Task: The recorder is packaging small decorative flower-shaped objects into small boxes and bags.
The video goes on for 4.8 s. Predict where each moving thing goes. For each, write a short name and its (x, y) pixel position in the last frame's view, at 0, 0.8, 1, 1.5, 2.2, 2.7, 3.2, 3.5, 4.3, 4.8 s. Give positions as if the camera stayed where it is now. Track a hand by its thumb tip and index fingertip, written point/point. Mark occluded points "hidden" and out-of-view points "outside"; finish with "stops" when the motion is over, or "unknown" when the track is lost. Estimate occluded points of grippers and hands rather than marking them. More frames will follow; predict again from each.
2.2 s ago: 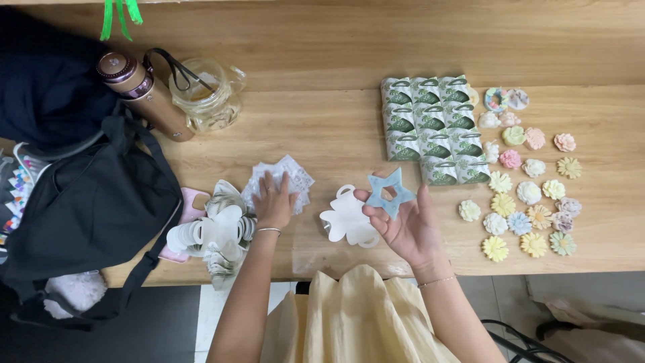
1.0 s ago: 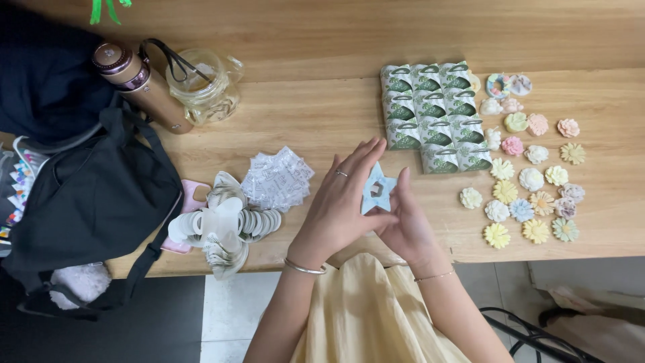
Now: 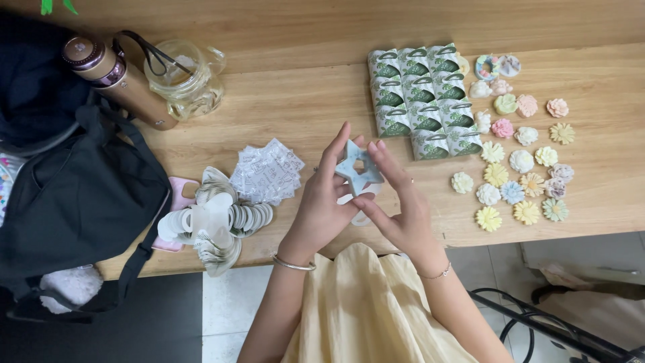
blue star-shaped ornament: (358, 167) (355, 170) (360, 169) (371, 168) (449, 187) (463, 203) stops
unfolded white paper box: (361, 205) (361, 205) (361, 205) (361, 205) (360, 194) (345, 190) stops
green leaf-print paper box: (429, 145) (429, 145) (429, 145) (429, 145) (429, 145) (429, 145) (429, 145) (431, 142) (393, 189) (387, 185)
left hand: (372, 192)/(343, 125) (368, 207)/(349, 127) (380, 214)/(347, 126) (381, 209)/(343, 124) (370, 216)/(363, 177) (357, 215)/(352, 190) (354, 216)/(348, 191) (357, 219)/(350, 189) (390, 185)/(389, 173) (382, 198)/(373, 183)
right hand: (354, 202)/(375, 153) (366, 191)/(360, 169) (374, 189)/(364, 167) (391, 175)/(379, 165) (462, 193)/(458, 183) (471, 204)/(472, 204) (473, 200)/(484, 200) (429, 147)/(448, 128) (399, 185)/(396, 177) (395, 182)/(396, 176)

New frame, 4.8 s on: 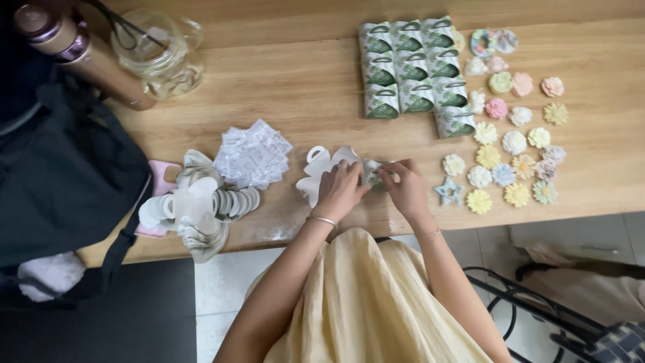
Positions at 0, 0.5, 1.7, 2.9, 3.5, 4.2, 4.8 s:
unfolded white paper box: (322, 173) (329, 180) (194, 201) (190, 208) stops
green leaf-print paper box: (373, 175) (367, 183) (367, 183) (371, 184) (337, 193) (337, 191) (327, 193)
left hand: (368, 189)/(359, 173) (309, 203)/(305, 200) (193, 252)/(174, 236) (362, 178)/(360, 186) (333, 188)/(333, 189) (330, 189)/(328, 186) (319, 195)/(307, 188)
right hand: (381, 173)/(383, 166) (324, 233)/(312, 191) (220, 225)/(216, 216) (377, 179)/(378, 179) (338, 196)/(338, 178) (344, 186)/(345, 188) (345, 183)/(343, 183)

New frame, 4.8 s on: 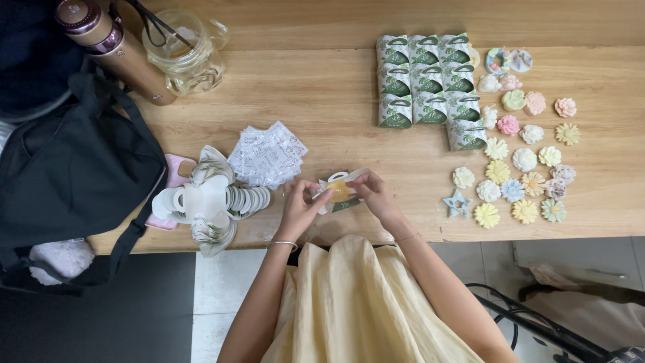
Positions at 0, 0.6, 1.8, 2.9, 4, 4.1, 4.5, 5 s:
green leaf-print paper box: (340, 193) (344, 190) (362, 208) stops
yellow flower ornament: (340, 190) (337, 190) (341, 196) (328, 175) (344, 184) (343, 184) (381, 155) (363, 167)
small printed plastic bag: hidden (355, 182) (348, 188) (341, 174) (354, 177) (352, 176) (299, 162) (369, 135)
left hand: (330, 195)/(319, 188) (316, 210)/(322, 178) (338, 200)/(344, 193) (327, 178)/(321, 171) (333, 176)/(329, 168) (331, 176)/(328, 170) (280, 164)/(260, 140) (380, 197)/(355, 142)
right hand: (356, 186)/(354, 185) (330, 204)/(347, 184) (361, 192)/(348, 183) (392, 165)/(388, 156) (361, 182)/(347, 169) (361, 179)/(347, 169) (392, 168)/(384, 154) (383, 172)/(374, 157)

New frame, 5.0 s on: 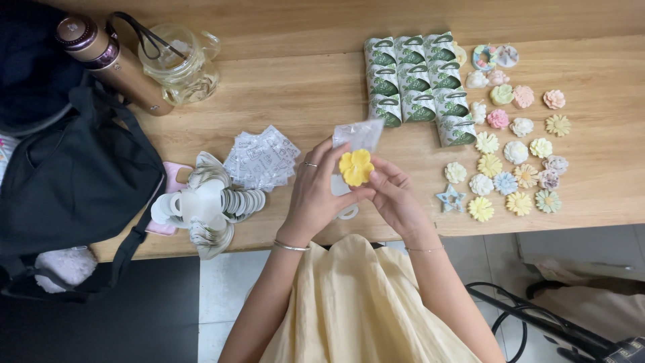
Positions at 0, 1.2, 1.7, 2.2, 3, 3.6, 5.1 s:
yellow flower ornament: (356, 167) (347, 167) (352, 175) (353, 169) (365, 182) (349, 170) (363, 171)
small printed plastic bag: (358, 136) (353, 148) (353, 211) (351, 206) (372, 156) (355, 138) (363, 152)
left hand: (372, 196)/(345, 144) (360, 182)/(344, 152) (332, 162)/(334, 192) (334, 161)/(347, 175) (375, 204)/(360, 158) (361, 185)/(339, 152) (365, 186)/(351, 158)
right hand: (377, 173)/(368, 158) (381, 170)/(362, 155) (374, 168)/(364, 172) (377, 167)/(366, 172) (381, 169)/(357, 163) (346, 189)/(354, 157) (391, 166)/(355, 162)

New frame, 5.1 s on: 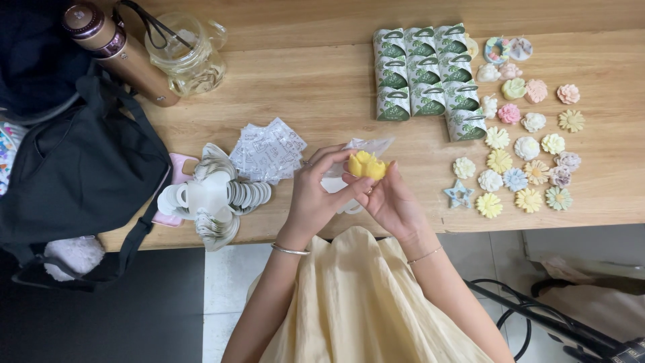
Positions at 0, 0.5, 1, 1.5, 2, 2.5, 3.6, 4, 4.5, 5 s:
yellow flower ornament: (367, 166) (364, 177) (353, 168) (366, 165) (370, 164) (377, 164) (448, 175) (479, 153) (469, 153) (473, 152)
small printed plastic bag: (367, 147) (370, 140) (363, 140) (373, 131) (374, 136) (375, 136) (412, 160) (408, 166) (398, 147) (370, 151)
left hand: (369, 182)/(355, 153) (376, 199)/(357, 147) (365, 184)/(347, 145) (370, 191)/(356, 149) (371, 195)/(359, 154) (373, 198)/(360, 152) (353, 177)/(351, 165) (347, 179)/(348, 170) (343, 173)/(340, 157) (345, 188)/(331, 156)
right hand: (395, 162)/(358, 157) (390, 167)/(355, 159) (379, 171)/(352, 157) (394, 163)/(365, 155) (397, 163)/(376, 153) (394, 173)/(393, 145) (474, 170)/(460, 171) (495, 142)/(492, 150) (484, 148)/(483, 151) (484, 156)/(498, 148)

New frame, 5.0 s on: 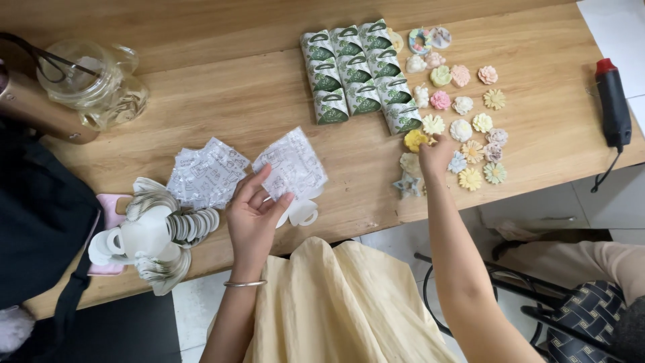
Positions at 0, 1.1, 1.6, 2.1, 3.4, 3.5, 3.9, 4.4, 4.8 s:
green leaf-print paper box: (299, 206) (299, 206) (299, 206) (299, 206) (117, 202) (77, 234) (123, 247) (131, 236) (143, 231)
small printed plastic bag: (291, 166) (279, 177) (219, 172) stops
left hand: (290, 198)/(271, 168) (246, 206)/(237, 193) (211, 188)/(207, 176) (250, 178)/(223, 155) (143, 270)/(118, 264) (144, 274)/(117, 271) (149, 290)/(122, 282) (158, 271)/(129, 272) (184, 254)/(144, 247)
right hand: (425, 144)/(436, 135) (297, 200)/(297, 204) (334, 188)/(328, 181) (329, 195)/(323, 189) (171, 251)/(135, 257) (150, 263)/(109, 268) (177, 254)/(162, 253) (177, 253)/(176, 245) (262, 151)/(253, 134)

